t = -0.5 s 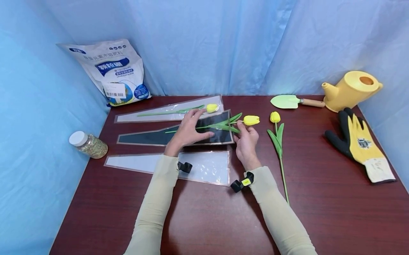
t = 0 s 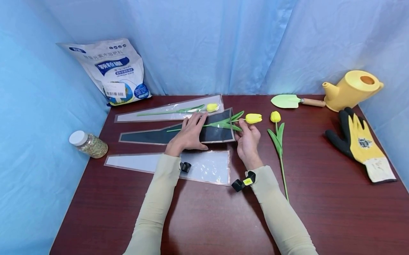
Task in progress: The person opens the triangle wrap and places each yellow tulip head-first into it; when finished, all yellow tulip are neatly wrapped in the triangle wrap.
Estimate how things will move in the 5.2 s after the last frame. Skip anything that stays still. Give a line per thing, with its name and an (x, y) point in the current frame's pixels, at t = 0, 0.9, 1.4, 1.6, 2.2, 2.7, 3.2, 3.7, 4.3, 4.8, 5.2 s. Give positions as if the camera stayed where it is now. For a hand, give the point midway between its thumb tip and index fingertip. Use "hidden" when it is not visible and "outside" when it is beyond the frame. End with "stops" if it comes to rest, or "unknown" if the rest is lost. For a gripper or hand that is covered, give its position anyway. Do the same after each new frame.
yellow tulip with green stem: (220, 124) (218, 124) (213, 126) (208, 128) (203, 130) (197, 132) (190, 134) (190, 133) (186, 133) (185, 132) (185, 129)
left hand: (212, 130) (209, 127) (210, 127) (210, 127) (210, 127) (210, 126) (210, 126) (209, 127) (206, 127) (204, 125) (203, 125)
right hand: (243, 119) (257, 115) (253, 115) (249, 117) (243, 119) (238, 120) (234, 121) (233, 125) (231, 131) stops

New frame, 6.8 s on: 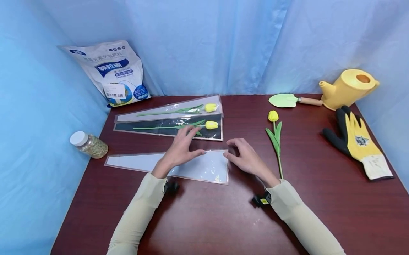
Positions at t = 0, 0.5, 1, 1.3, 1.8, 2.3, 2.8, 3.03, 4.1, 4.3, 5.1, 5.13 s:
left hand: (207, 139) (214, 161) (216, 165) (218, 164) unknown
right hand: (228, 148) (233, 163) (229, 165) (229, 163) (225, 162) (226, 154) (225, 149) (224, 148) (219, 144) (217, 143) (225, 149) (225, 149)

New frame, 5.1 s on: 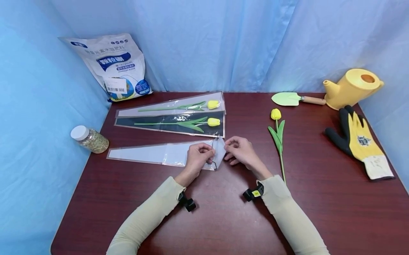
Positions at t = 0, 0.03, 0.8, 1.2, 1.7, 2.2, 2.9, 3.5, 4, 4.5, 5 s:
yellow tulip with green stem: (281, 150) (281, 150) (281, 150) (281, 150) (281, 150) (281, 150) (281, 150) (281, 152) (281, 152) (284, 149) (292, 141)
right hand: (227, 146) (228, 147) (231, 150) (232, 152) (232, 151) (240, 147) (283, 145) (285, 154) (281, 159) (284, 157) (289, 150)

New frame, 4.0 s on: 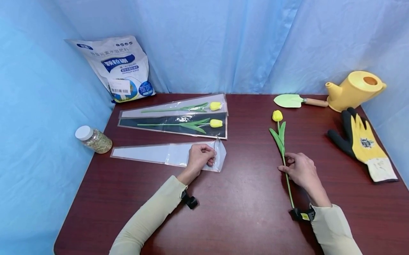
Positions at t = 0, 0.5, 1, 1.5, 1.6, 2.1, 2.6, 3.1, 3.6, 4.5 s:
yellow tulip with green stem: (283, 153) (286, 150) (294, 143) (311, 129) (313, 127) (318, 125) (319, 128) (319, 131) (322, 134) (304, 135)
right hand: (283, 161) (286, 159) (291, 151) (299, 138) (300, 136) (302, 130) (302, 128) (303, 129) (306, 130) (287, 133)

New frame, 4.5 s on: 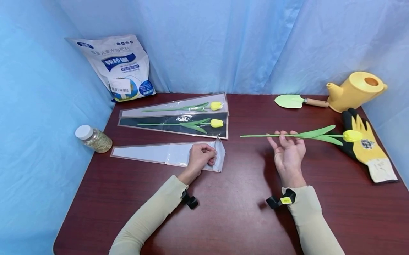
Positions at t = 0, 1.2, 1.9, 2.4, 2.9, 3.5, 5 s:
yellow tulip with green stem: (305, 135) (287, 134) (280, 134) (277, 134) (272, 137) (262, 138) (243, 144)
left hand: (220, 152) (222, 150) (229, 146) stops
right hand: (288, 133) (266, 135) (263, 136) (268, 133) (266, 134) (269, 133) (254, 138)

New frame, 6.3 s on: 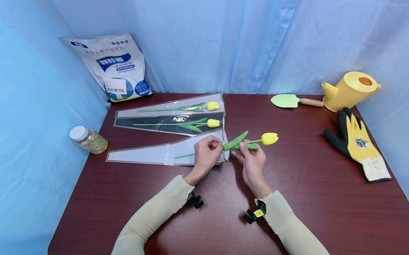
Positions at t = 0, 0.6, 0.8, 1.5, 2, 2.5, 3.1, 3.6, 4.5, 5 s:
white triangular flower wrap: (171, 154) (172, 153) (172, 153) (172, 151) (173, 151) (174, 151) (176, 149) stops
yellow tulip with green stem: (228, 147) (223, 148) (223, 148) (218, 148) (213, 150) (211, 150) (213, 149) (217, 147) stops
left hand: (224, 144) (224, 143) (224, 144) (224, 143) (226, 144) (230, 144) (213, 130) (217, 141) (213, 140) (214, 141)
right hand: (245, 141) (245, 142) (245, 143) (246, 145) (240, 146) (237, 148) (241, 146) (245, 144) (255, 135) (257, 132)

